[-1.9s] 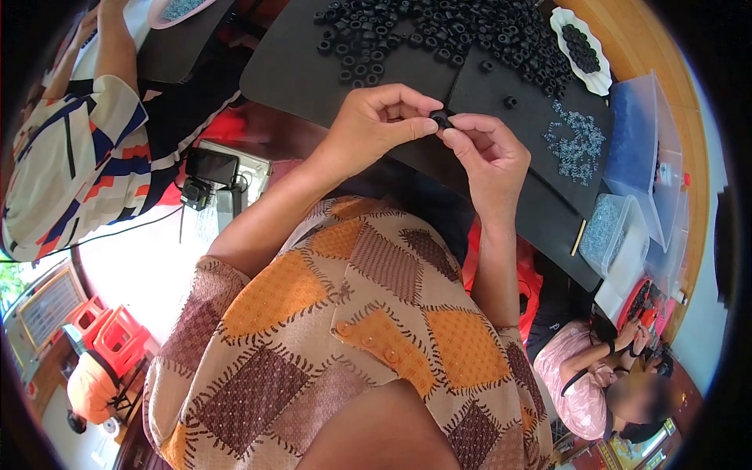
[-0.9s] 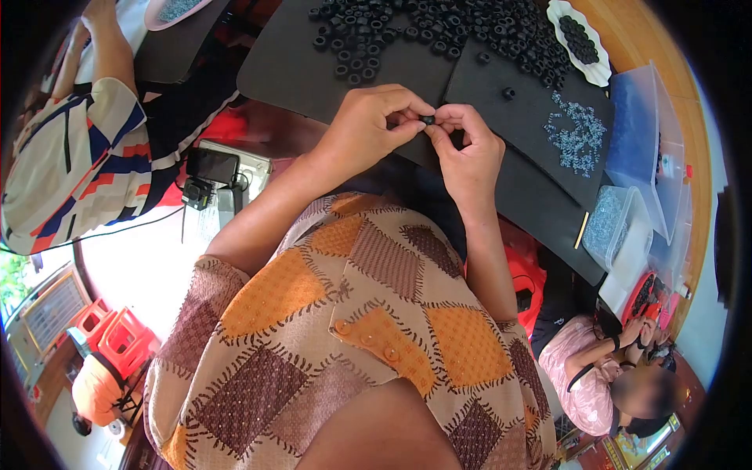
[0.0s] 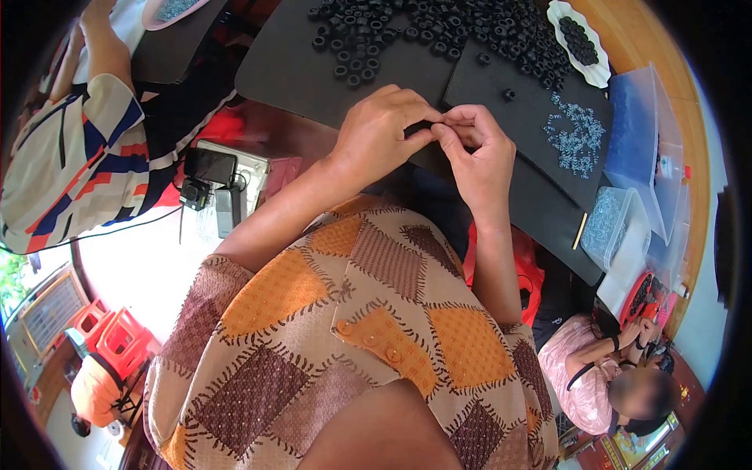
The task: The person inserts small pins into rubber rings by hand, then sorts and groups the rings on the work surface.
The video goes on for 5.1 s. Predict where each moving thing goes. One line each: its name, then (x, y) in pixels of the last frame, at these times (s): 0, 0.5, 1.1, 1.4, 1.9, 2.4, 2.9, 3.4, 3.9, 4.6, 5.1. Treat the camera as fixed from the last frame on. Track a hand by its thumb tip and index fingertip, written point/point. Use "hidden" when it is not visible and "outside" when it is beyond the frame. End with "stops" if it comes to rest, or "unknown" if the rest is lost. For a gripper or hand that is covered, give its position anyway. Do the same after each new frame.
black rubber ring with pin: (432, 126) (436, 126) (439, 128) (439, 127) (436, 127) (430, 125) (437, 126) (440, 120) (450, 113) (444, 115) (450, 131)
left hand: (429, 132)/(435, 117) (431, 135)/(432, 122) (433, 129)/(434, 116) (433, 134)/(435, 121) (430, 130)/(432, 117) (431, 132)/(432, 120) (433, 133)/(433, 119) (435, 129)/(433, 117) (442, 113)/(449, 116) (432, 110)/(442, 119) (435, 119)/(445, 136)
right hand: (437, 126)/(446, 118) (564, 170)/(535, 192) (447, 116)/(452, 144) (476, 124)/(472, 153) (440, 117)/(445, 142) (433, 121)/(449, 147) (448, 146)/(458, 110) (442, 135)/(450, 110) (450, 129)/(460, 122) (446, 130)/(455, 121) (447, 144)/(445, 111)

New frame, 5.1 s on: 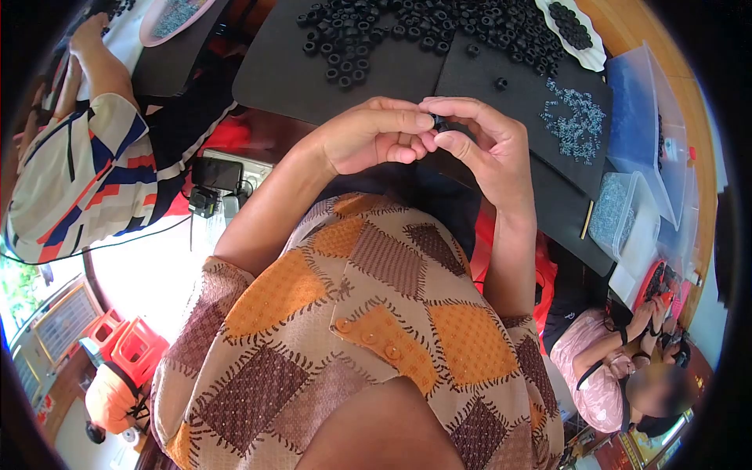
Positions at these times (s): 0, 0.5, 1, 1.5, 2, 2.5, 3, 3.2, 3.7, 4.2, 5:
black rubber ring with pin: (437, 122) (437, 125) (428, 125) (420, 130) (431, 128) (433, 134) (435, 129) (431, 132) (433, 134) (425, 132) (422, 133)
left hand: (420, 112)/(434, 129) (419, 111)/(436, 131) (414, 113)/(436, 128) (410, 116)/(430, 128) (408, 115)/(434, 125) (428, 130)/(435, 126) (429, 135)/(434, 121) (426, 139)/(432, 124) (426, 141)/(429, 127) (426, 142)/(429, 128) (421, 137)/(423, 125)
right hand: (435, 135)/(429, 103) (431, 136)/(438, 107) (427, 133)/(431, 111) (417, 145)/(431, 123) (428, 142)/(449, 133) (427, 145)/(441, 125) (442, 129)/(447, 116) (431, 135)/(441, 126) (486, 122)/(486, 155) (430, 125)/(449, 153) (419, 137)/(432, 158)

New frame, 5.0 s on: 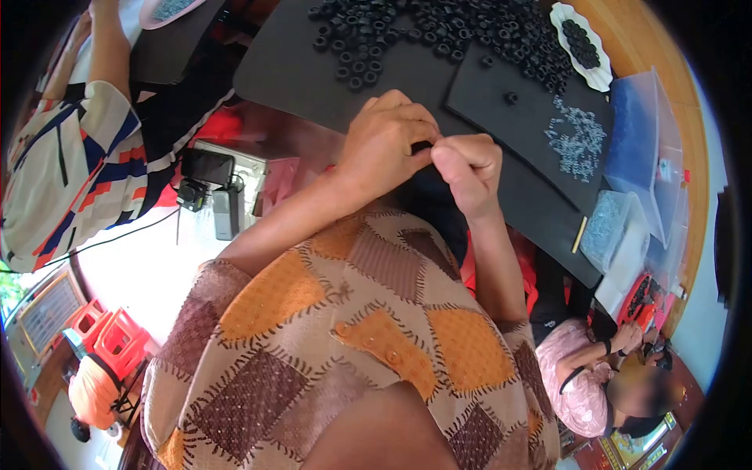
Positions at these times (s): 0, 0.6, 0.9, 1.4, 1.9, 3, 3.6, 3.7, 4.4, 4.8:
black rubber ring with pin: (431, 145) (464, 135) (482, 141) (683, 164) hidden hidden hidden hidden hidden hidden
cluster of black rubber rings: (357, 53) (357, 53) (357, 53) (357, 53) (357, 53) (435, 64) stops
left hand: (429, 148)/(433, 137) (456, 131)/(455, 139) (448, 118)/(460, 132) (454, 150)/(455, 159) outside (416, 40)/(423, 13) (333, 3)/outside (333, 4)/outside (368, 28)/outside (518, 152)/(521, 130)
right hand: (433, 154)/(442, 175) (451, 148)/(462, 115) (470, 151)/(477, 130) (678, 165)/(686, 159) (474, 102)/(499, 52) (473, 68)/(471, 30) (504, 100)/(498, 86) (502, 99)/(495, 85) (475, 109)/(478, 79) (465, 167)/(460, 150)

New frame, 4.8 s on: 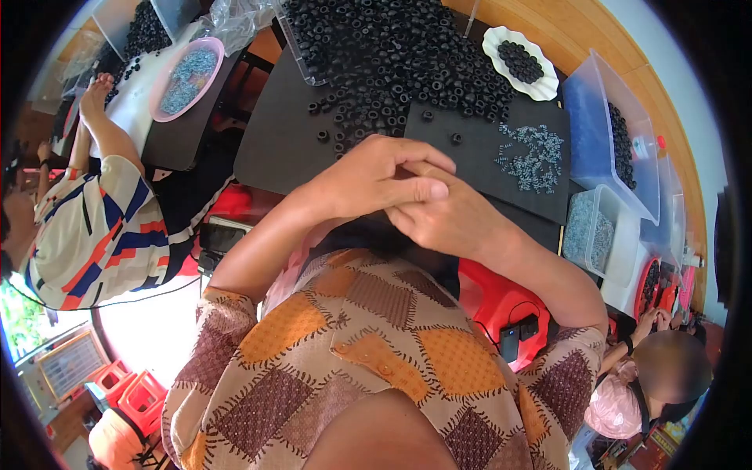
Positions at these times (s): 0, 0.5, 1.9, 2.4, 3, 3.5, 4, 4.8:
left hand: (436, 189)/(444, 169) (435, 216)/(451, 196) (348, 152)/(345, 121) (346, 145)/(341, 121) (344, 137)/(341, 124) (342, 134)/(337, 129) (363, 122)/(358, 116) (406, 51)/(416, 43)
right hand: (408, 212)/(401, 200) (420, 222)/(416, 207) (451, 182)/(448, 175) (453, 181)/(448, 173) (452, 182)/(448, 175) (465, 184)/(471, 183) (459, 186)/(469, 194) (459, 182)/(469, 189)

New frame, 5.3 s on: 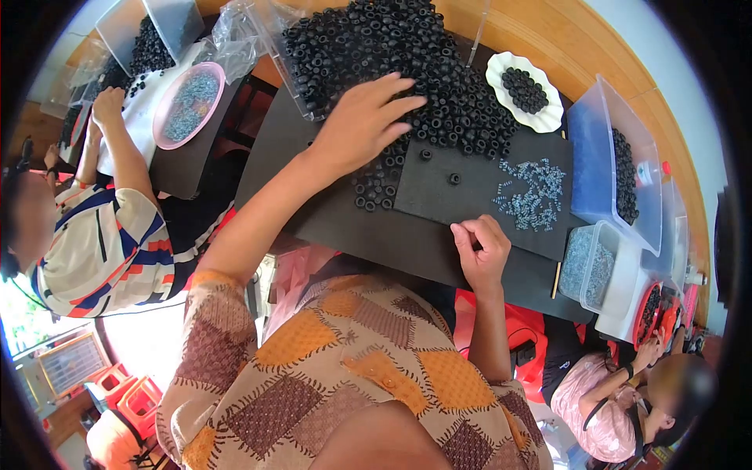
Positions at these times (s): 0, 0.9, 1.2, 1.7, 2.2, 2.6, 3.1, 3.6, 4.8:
black rubber ring: (425, 154) (425, 154) (425, 154) (425, 154) (425, 154) (425, 154) (443, 164) (434, 158) hidden
cluster of black rubber rings: (376, 188) (376, 188) (376, 188) (376, 188) (376, 188) (376, 188) (376, 188) (376, 188) (366, 203)
left hand: (404, 122)/(420, 98) (439, 102)/(443, 98) (440, 95)/(443, 89) (340, 149)/(348, 138) (343, 174)/(351, 165) (355, 175)/(367, 165) (439, 171)/(449, 158) (320, 169)/(307, 187) (356, 230)/(352, 204)
right hand: (453, 223)/(463, 231) (453, 225)/(462, 233) (454, 225)/(464, 233) (453, 225)/(463, 232) (452, 223)/(461, 230) (452, 223)/(462, 231) (455, 224)/(463, 229) (440, 217)/(449, 220) (373, 221)/(371, 207)

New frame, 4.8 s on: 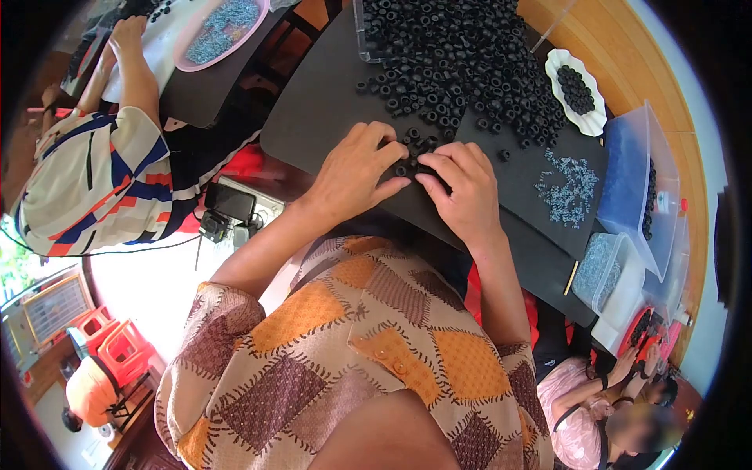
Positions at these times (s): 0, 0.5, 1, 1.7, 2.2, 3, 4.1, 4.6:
cluster of black rubber rings: (415, 157) (408, 149) (425, 155) (425, 155) (426, 155) (422, 150) (450, 177) (450, 177)
left hand: (398, 184)/(402, 155) (388, 183)/(391, 160) (395, 175)/(391, 157) (393, 172)/(389, 157) (405, 172)/(408, 155) (399, 164)/(402, 149) (504, 152)/(513, 136) (398, 131)/(406, 118)
right hand: (421, 178)/(425, 162) (407, 173)/(410, 159) (523, 141)/(529, 131) (493, 119)/(500, 114) (486, 117)/(492, 111) (435, 143)/(434, 129) (526, 148)/(527, 133) (465, 149)/(468, 126)

